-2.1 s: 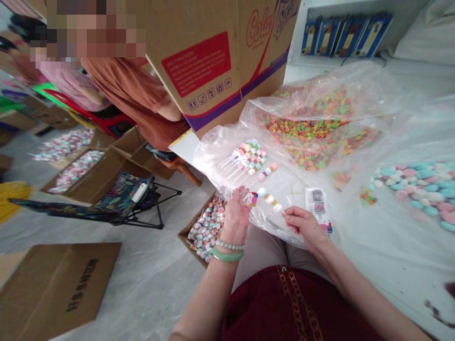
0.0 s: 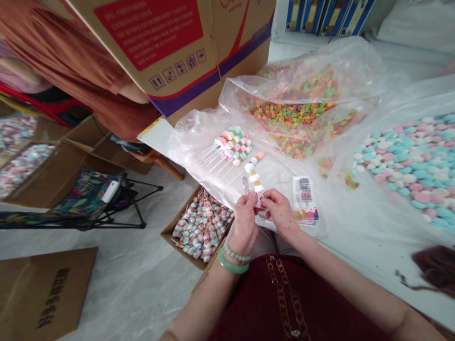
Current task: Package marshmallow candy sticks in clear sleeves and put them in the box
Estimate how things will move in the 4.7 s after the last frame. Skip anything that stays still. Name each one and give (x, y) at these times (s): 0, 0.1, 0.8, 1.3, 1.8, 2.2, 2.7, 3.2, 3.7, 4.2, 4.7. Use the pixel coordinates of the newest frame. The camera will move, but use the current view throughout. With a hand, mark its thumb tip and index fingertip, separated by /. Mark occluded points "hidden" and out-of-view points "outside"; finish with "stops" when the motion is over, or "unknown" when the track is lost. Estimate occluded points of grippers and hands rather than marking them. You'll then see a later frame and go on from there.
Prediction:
marshmallow candy stick: (256, 183) (257, 183) (258, 182) (260, 191) (252, 202) (255, 200) (252, 203) (252, 202) (248, 209) stops
clear printed sleeve: (253, 195) (252, 196) (255, 202) (236, 199) (226, 197) (221, 193) (223, 193) (227, 194) (230, 197) (229, 199) (225, 195)
left hand: (258, 194)/(256, 197) (260, 194)/(259, 198) (257, 193)/(258, 198) (234, 192)/(235, 193) (227, 191)/(228, 191) (226, 188)/(229, 190) (230, 189)/(232, 191) (238, 191)/(240, 192) (239, 197)/(243, 199) (242, 203)/(243, 204) (238, 199)/(238, 199)
right hand: (262, 200)/(264, 202) (264, 198)/(266, 201) (266, 197)/(265, 200) (277, 208)/(276, 210) (275, 214)/(271, 216) (276, 212)/(273, 215) (273, 214)/(269, 218) (272, 214)/(270, 217) (263, 227)/(263, 228) (261, 228)/(263, 230) (265, 225)/(260, 229)

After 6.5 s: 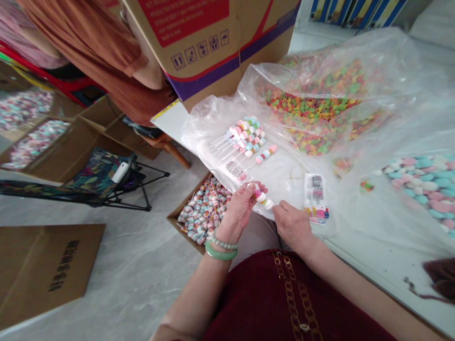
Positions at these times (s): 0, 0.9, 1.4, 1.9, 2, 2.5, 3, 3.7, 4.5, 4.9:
left hand: (256, 184)/(260, 185) (247, 178)/(251, 180) (249, 177)/(254, 180) (257, 181)/(259, 184) (259, 181)/(261, 184) (249, 180)/(255, 183) (252, 179)/(260, 182) (256, 178)/(261, 181) (258, 179)/(261, 181) (260, 181)/(265, 184)
right hand: (277, 212)/(274, 218) (271, 210)/(272, 214) (271, 212)/(272, 215) (273, 209)/(275, 213) (274, 209)/(273, 214) (273, 209)/(270, 210) (276, 209)/(264, 197) (276, 205)/(277, 203) (278, 208)/(278, 213) (276, 209)/(277, 210)

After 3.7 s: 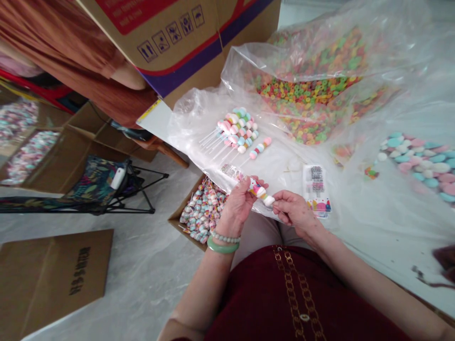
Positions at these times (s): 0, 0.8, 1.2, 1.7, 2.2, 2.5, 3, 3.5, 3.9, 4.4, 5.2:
left hand: (249, 177)/(254, 179) (250, 178)/(255, 180) (252, 180)/(259, 183) (257, 180)/(262, 187) (247, 178)/(248, 177) (252, 180)/(253, 182) (247, 178)/(255, 182) (245, 178)/(245, 177) (255, 182)/(252, 181) (249, 180)/(252, 179) (254, 181)/(255, 186)
right hand: (272, 204)/(273, 201) (274, 206)/(275, 212) (271, 209)/(274, 210) (270, 208)/(274, 208) (271, 206)/(271, 210) (271, 205)/(272, 210) (266, 209)/(269, 210) (271, 203)/(270, 208) (272, 206)/(271, 210) (267, 204)/(266, 200) (270, 204)/(264, 192)

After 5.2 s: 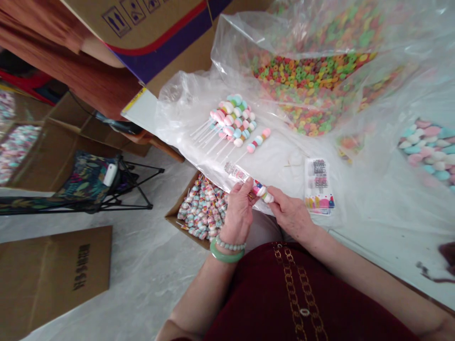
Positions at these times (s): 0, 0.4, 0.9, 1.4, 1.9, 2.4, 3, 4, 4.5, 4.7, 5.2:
marshmallow candy stick: (261, 191) (259, 191) (259, 187) (253, 185) (251, 183) (246, 178) (245, 176) (242, 174) (246, 174) (249, 174) (253, 173)
clear printed sleeve: (244, 177) (242, 176) (244, 174) (239, 174) (239, 173) (234, 168) (230, 163) (230, 162) (237, 165) (240, 165) (244, 164)
left hand: (253, 178)/(253, 183) (253, 179)/(253, 177) (251, 173)/(256, 176) (249, 174)/(253, 175) (251, 175)/(256, 178) (231, 167)/(241, 160) (241, 170)/(245, 168) (236, 165)/(246, 165) (248, 169)/(252, 165) (252, 170)/(255, 166) (256, 172)/(256, 168)
right hand: (271, 202)/(264, 190) (268, 203)/(261, 191) (267, 196)/(268, 189) (267, 200)/(268, 204) (264, 198)/(267, 198) (261, 195)/(263, 196) (261, 189)/(265, 191) (256, 188)/(259, 190) (254, 180)/(258, 192) (255, 181)/(260, 192) (260, 179)/(261, 188)

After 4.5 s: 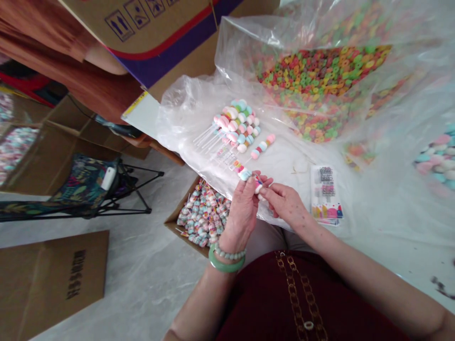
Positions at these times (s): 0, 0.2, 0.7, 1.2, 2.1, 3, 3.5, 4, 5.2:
marshmallow candy stick: (252, 182) (254, 182) (259, 182) (251, 192) (305, 210) (286, 199) (290, 196) (282, 194) (259, 193)
clear printed sleeve: (242, 172) (245, 173) (250, 172) (237, 178) (301, 197) (279, 192) (283, 184) (275, 183) (255, 190)
left hand: (255, 177)/(258, 173) (258, 179)/(261, 174) (262, 181)/(262, 177) (242, 184)/(247, 181) (308, 202)/(304, 186) (282, 181)/(290, 183) (289, 186)/(298, 189) (281, 180)/(283, 177) (284, 206)/(282, 208)
right hand: (260, 189)/(264, 201) (261, 189)/(265, 201) (267, 188)/(267, 197) (273, 219)/(274, 222) (320, 241)/(316, 252) (305, 221)/(303, 228) (307, 223)/(300, 221) (295, 216)/(292, 218) (286, 211)/(273, 206)

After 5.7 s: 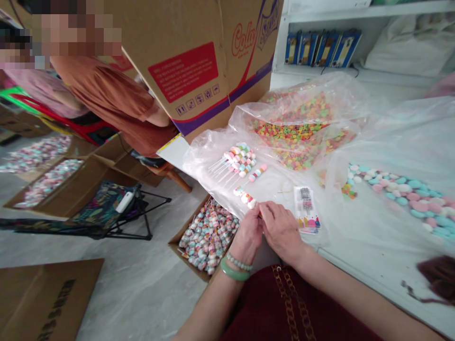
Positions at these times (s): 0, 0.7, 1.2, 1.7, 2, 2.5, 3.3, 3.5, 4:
marshmallow candy stick: (246, 199) (249, 197) (250, 196) (250, 197) (259, 197) (261, 200) (261, 199) (262, 199) (263, 246)
clear printed sleeve: (244, 197) (248, 195) (250, 193) (250, 194) (260, 194) (262, 197) (261, 196) (262, 196) (266, 250)
gold twist tie: (284, 192) (284, 192) (281, 191) (286, 184) (255, 206) (258, 212) (262, 211) (261, 212) hidden
left hand: (262, 206)/(264, 207) (260, 212)/(263, 220) (250, 210)/(252, 217) (250, 210)/(253, 216) (257, 210)/(255, 219) (258, 212)/(256, 220) (260, 208)/(260, 219) (261, 209)/(261, 220) (253, 233)/(249, 240)
right hand: (265, 220)/(260, 208) (258, 212)/(257, 206) (282, 192)/(279, 195) (286, 183)/(284, 185) (262, 203)/(259, 207) (261, 212)/(256, 216) (267, 211)/(264, 215) (263, 212)/(264, 214) (253, 243)/(252, 244)

